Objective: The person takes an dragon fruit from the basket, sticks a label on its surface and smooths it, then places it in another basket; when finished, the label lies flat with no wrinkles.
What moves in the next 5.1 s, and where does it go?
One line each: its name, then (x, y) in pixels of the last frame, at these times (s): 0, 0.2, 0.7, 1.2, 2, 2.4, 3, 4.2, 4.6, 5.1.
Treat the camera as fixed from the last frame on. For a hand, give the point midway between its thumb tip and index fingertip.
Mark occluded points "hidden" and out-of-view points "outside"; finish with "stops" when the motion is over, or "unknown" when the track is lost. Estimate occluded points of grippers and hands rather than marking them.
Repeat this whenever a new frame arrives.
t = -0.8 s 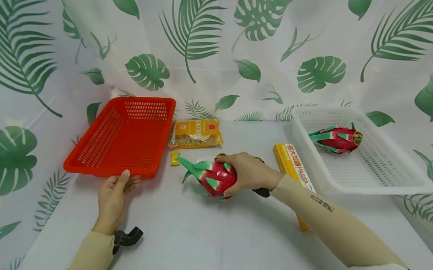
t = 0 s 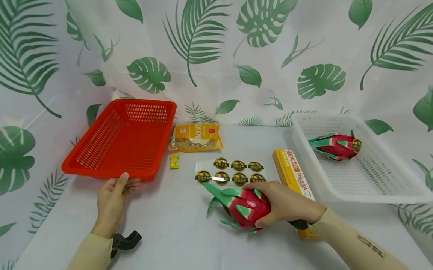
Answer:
round black and gold label: (221, 164) (221, 164) (221, 164) (221, 164) (221, 164) (221, 164) (222, 161) (227, 160) (237, 160) (257, 179)
left hand: (139, 177) (140, 177) (183, 182) (212, 161) (221, 164) (221, 163) (221, 163) (221, 163) (220, 162) (223, 160)
right hand: (255, 206) (253, 205) (251, 202) (258, 187) (257, 170) (242, 161) (231, 158) (237, 157) (249, 157) (268, 174)

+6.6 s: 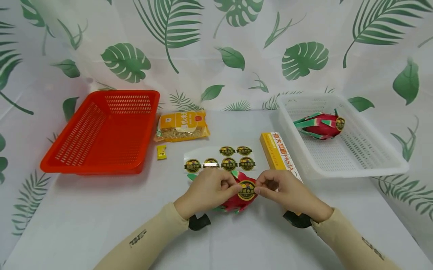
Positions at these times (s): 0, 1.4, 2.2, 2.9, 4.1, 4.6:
right hand: (263, 190) (264, 192) (264, 187) (264, 188) (319, 178) (363, 174)

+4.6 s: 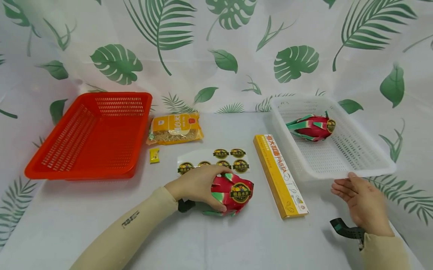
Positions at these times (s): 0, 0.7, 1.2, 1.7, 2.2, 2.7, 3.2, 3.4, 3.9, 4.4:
red dragon fruit: (227, 193) (252, 168) (286, 154) (315, 145) (334, 147) (339, 150) (335, 153) stops
round black and gold label: (240, 193) (266, 163) (303, 150) (335, 140) (358, 143) (362, 147) (356, 150) stops
left hand: (238, 190) (261, 164) (294, 150) (325, 142) (348, 144) (353, 151) stops
right hand: (353, 175) (365, 171) (364, 171) (367, 170) (367, 171) stops

